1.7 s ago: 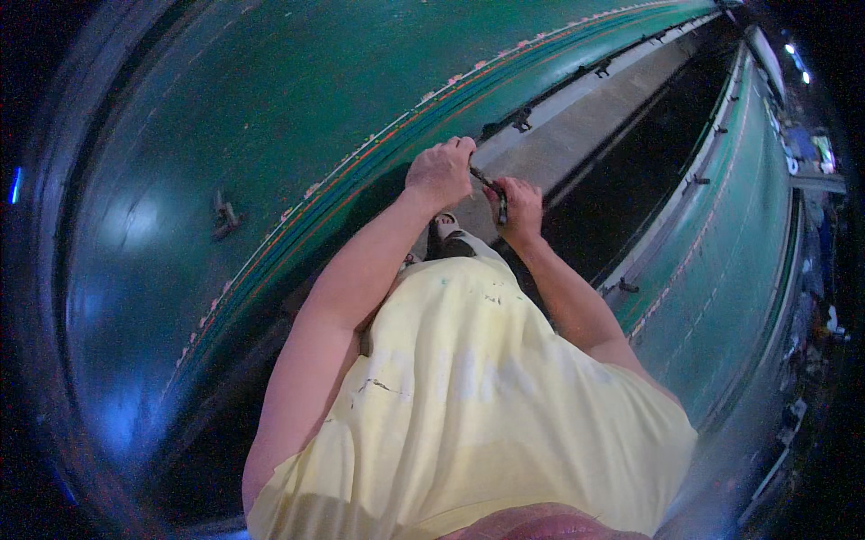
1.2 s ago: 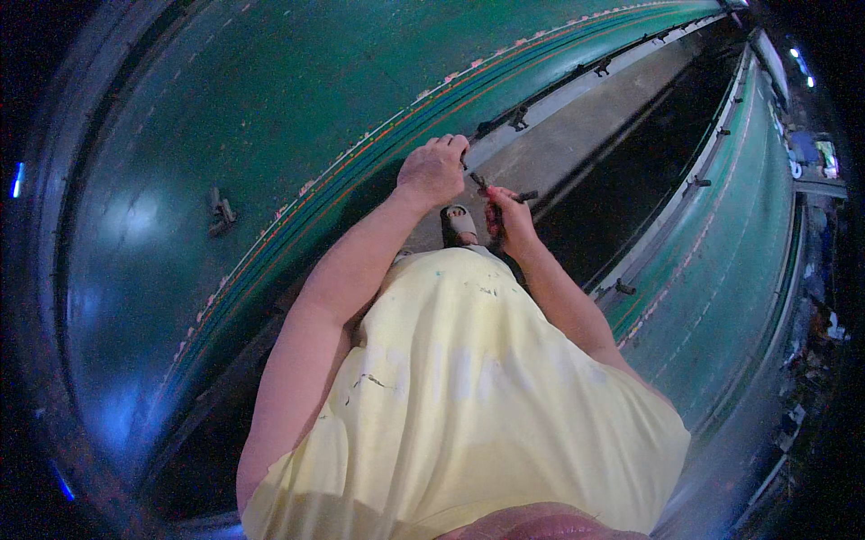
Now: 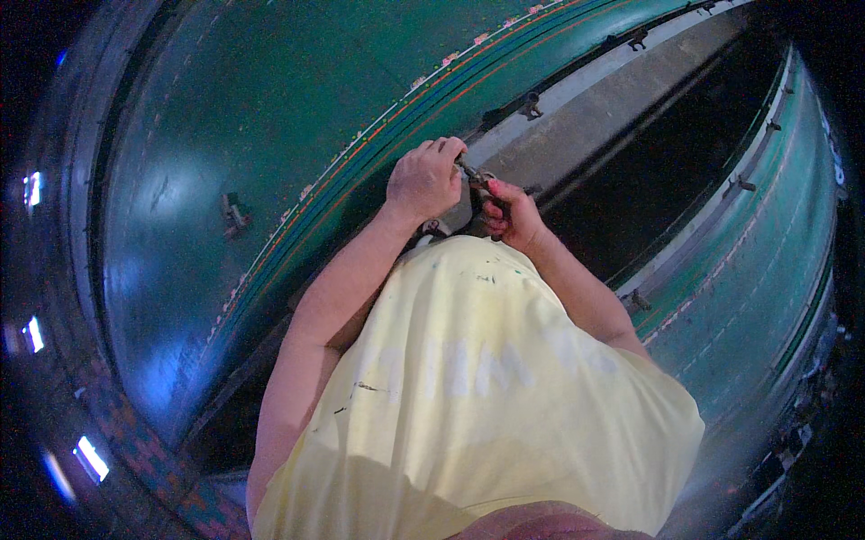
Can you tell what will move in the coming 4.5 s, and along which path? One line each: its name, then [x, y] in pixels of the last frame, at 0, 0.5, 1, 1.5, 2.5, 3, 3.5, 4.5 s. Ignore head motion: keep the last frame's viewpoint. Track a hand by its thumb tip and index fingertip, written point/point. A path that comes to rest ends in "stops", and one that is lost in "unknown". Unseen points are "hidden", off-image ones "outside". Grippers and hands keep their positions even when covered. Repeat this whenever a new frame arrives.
Y-shaped metal socket wrench: [492, 190] [487, 192] [495, 199] [507, 204] [605, 155] [580, 121] [561, 141] [566, 129]
wooden stick: hidden hidden [357, 233] [365, 227] [437, 179] [222, 175] [303, 100] [254, 183]
small pile of metal clamps: [234, 216] [234, 216] [234, 216] [234, 216] [234, 216] [234, 216] [234, 216] [259, 153]
left hand: [457, 173]/[460, 150] [455, 173]/[463, 147] [458, 180]/[465, 154] [459, 178]/[464, 162] [455, 191]/[444, 161] [204, 117]/[147, 137] [321, 143]/[289, 131] [286, 196]/[274, 201]
right hand: [490, 184]/[485, 190] [489, 196]/[486, 176] [486, 198]/[490, 186] [488, 195]/[490, 210] [592, 149]/[592, 131] [563, 116]/[559, 100] [543, 141]/[538, 124] [550, 132]/[543, 113]

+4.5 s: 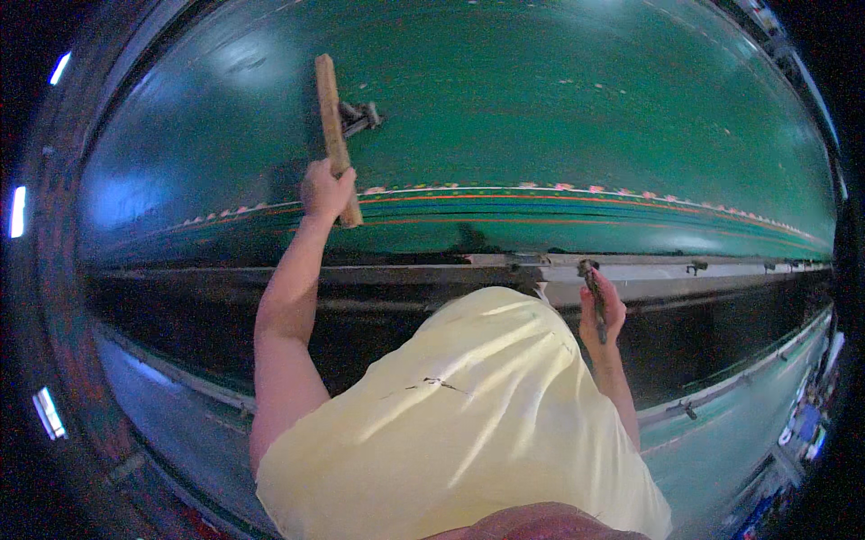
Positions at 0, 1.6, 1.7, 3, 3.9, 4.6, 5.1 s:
Y-shaped metal socket wrench: [596, 297] [584, 305] [584, 306] [675, 278] [728, 189] stops
wooden stick: [335, 139] [651, 153] [651, 153] [651, 153] [626, 144] [594, 254] [603, 255]
small pile of metal clamps: [359, 119] hidden hidden [684, 143] stops
black metal rail clamp: [588, 266] [574, 263] [572, 263] [637, 260] [676, 199] [710, 235] [683, 261]
left hand: [349, 171]/[336, 164] [565, 268]/[581, 257] [565, 268]/[581, 257] [642, 276]/[651, 256] [626, 173]/[611, 149] [589, 272]/[592, 243] [594, 270]/[599, 240]
right hand: [583, 290]/[590, 274] [569, 302]/[567, 296] [571, 301]/[569, 296] [653, 269]/[657, 260] [709, 200]/[716, 175] [700, 234]/[704, 224] [684, 267]/[689, 251]

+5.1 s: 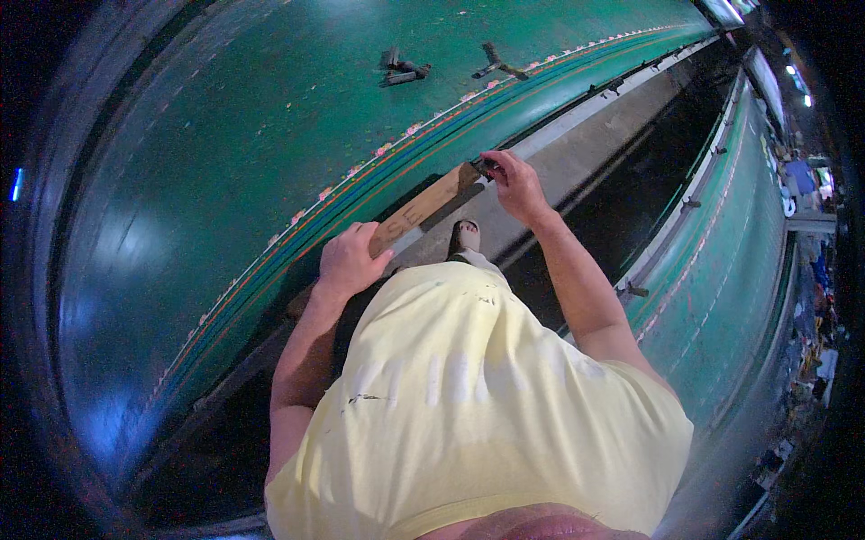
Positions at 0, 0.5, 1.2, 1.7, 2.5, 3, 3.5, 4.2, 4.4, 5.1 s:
Y-shaped metal socket wrench: [496, 65] [496, 65] [496, 65] [496, 65] [497, 66] [545, 111] [502, 206] stops
wooden stick: [392, 232] [400, 226] hidden hidden [370, 258] [380, 242] [382, 235] stops
black metal rail clamp: [487, 167] [478, 172] [466, 181] [468, 178] [472, 183] [477, 182] stops
left hand: [389, 253]/[375, 225] [410, 242]/[398, 209] [465, 194]/[462, 173] [466, 191]/[464, 172] [461, 197]/[467, 180] [465, 190]/[470, 176] [465, 185]/[469, 168] [466, 188]/[468, 172] [463, 190]/[465, 173] [460, 188]/[472, 166]
right hand: [495, 171]/[484, 153] [486, 181]/[471, 165] [479, 199]/[480, 184] [474, 186]/[467, 201] [503, 79]/[491, 62] [531, 121]/[531, 98] [497, 214]/[496, 195] [485, 203]/[480, 208] [487, 207]/[478, 212] [493, 208]/[492, 196]

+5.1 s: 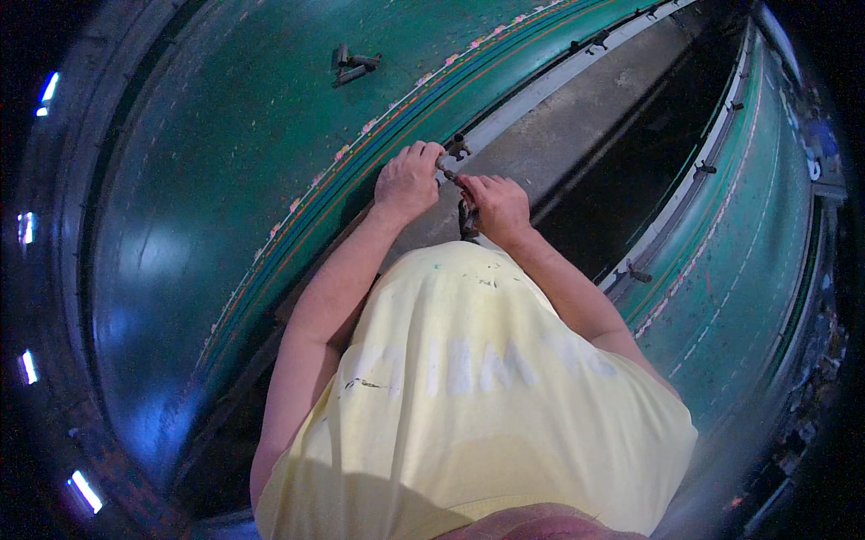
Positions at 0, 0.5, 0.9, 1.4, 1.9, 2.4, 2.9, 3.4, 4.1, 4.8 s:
Y-shaped metal socket wrench: [466, 192] [468, 189] [473, 189] [501, 196] [518, 160] [497, 164] [503, 168] [496, 130] [555, 75] [623, 35]
wooden stick: [356, 231] [356, 234] [357, 237] [370, 217] [368, 222] [342, 163] [338, 183] [338, 183] [383, 119] [534, 83]
black metal rail clamp: [458, 146] [458, 146] [458, 146] [458, 146] [458, 146] [458, 146] [454, 144] [479, 132] [547, 89] [600, 43]
left hand: [430, 177]/[438, 152] [435, 183]/[440, 158] [436, 186]/[440, 160] [429, 186]/[412, 169] [427, 196]/[403, 182] [383, 153]/[358, 126] [457, 161]/[455, 141] [490, 149]/[481, 136] [393, 143]/[368, 123] [544, 100]/[523, 80]
right hand: [466, 194]/[463, 181] [464, 200]/[466, 188] [464, 196]/[462, 207] [486, 196]/[482, 197] [499, 170]/[492, 149] [479, 180]/[470, 169] [492, 192]/[476, 177] [485, 160]/[487, 123] [537, 100]/[535, 82] [600, 58]/[596, 41]

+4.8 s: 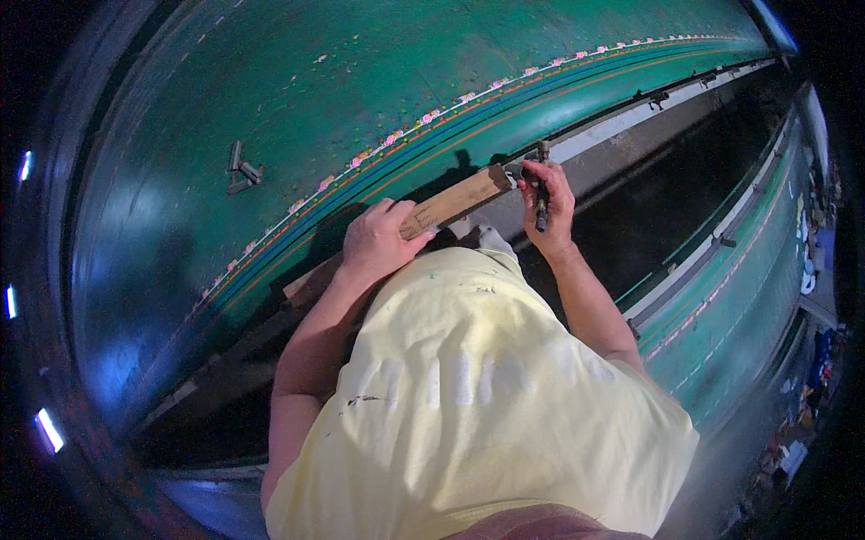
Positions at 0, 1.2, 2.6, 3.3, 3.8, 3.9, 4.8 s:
Y-shaped metal socket wrench: [542, 189] [514, 181] [515, 216] [514, 213] [483, 246] [490, 234] [510, 220]
black metal rail clamp: [522, 174] [498, 172] [503, 169] [502, 179] [498, 181] stops
left hand: [427, 237]/[409, 208] [407, 245]/[398, 213] [488, 187]/[498, 168] [487, 186]/[498, 169] [482, 183]/[493, 169] [481, 181]/[492, 170] [479, 191]/[494, 167]
right hand: [528, 181]/[525, 163] [509, 186]/[498, 167] [516, 219]/[511, 204] [501, 208]/[500, 213] [476, 246]/[478, 241] [479, 222]/[480, 221] [505, 220]/[511, 207]

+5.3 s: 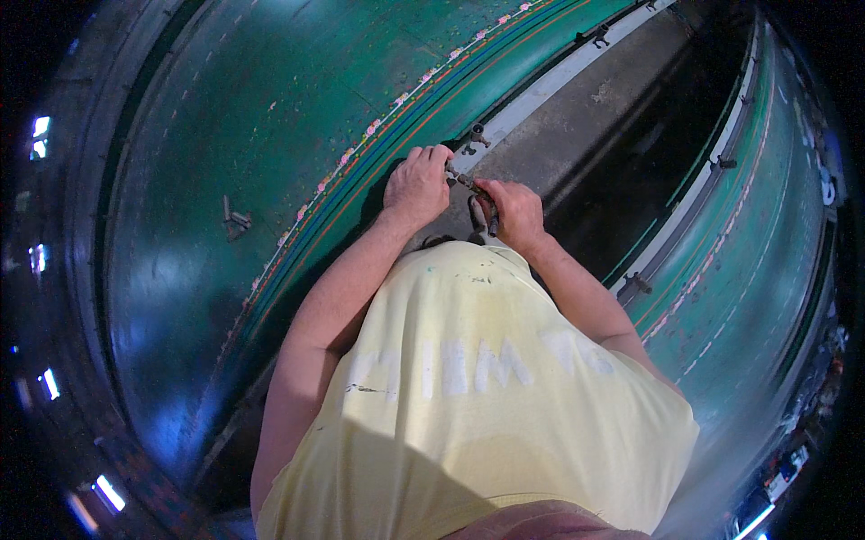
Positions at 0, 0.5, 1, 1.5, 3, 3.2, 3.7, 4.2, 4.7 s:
Y-shaped metal socket wrench: [481, 196] [475, 196] [484, 194] [476, 214] [478, 200] [481, 204] [492, 210] [548, 158] [520, 158]
wooden stick: hidden hidden hidden hidden [364, 242] [364, 243] [392, 214] [418, 188] [379, 237]
left hand: [442, 183]/[446, 156] [441, 185]/[448, 159] [444, 185]/[448, 159] [436, 176]/[448, 155] [448, 189]/[452, 160] [446, 191]/[451, 161] [444, 186]/[448, 157] [443, 191]/[424, 173] [428, 208]/[407, 193]
right hand: [482, 201]/[478, 183] [480, 200]/[474, 185] [471, 196]/[472, 190] [464, 219]/[454, 201] [472, 198]/[473, 185] [471, 201]/[476, 192] [486, 207]/[486, 204] [530, 168]/[533, 150] [486, 172]/[491, 174]

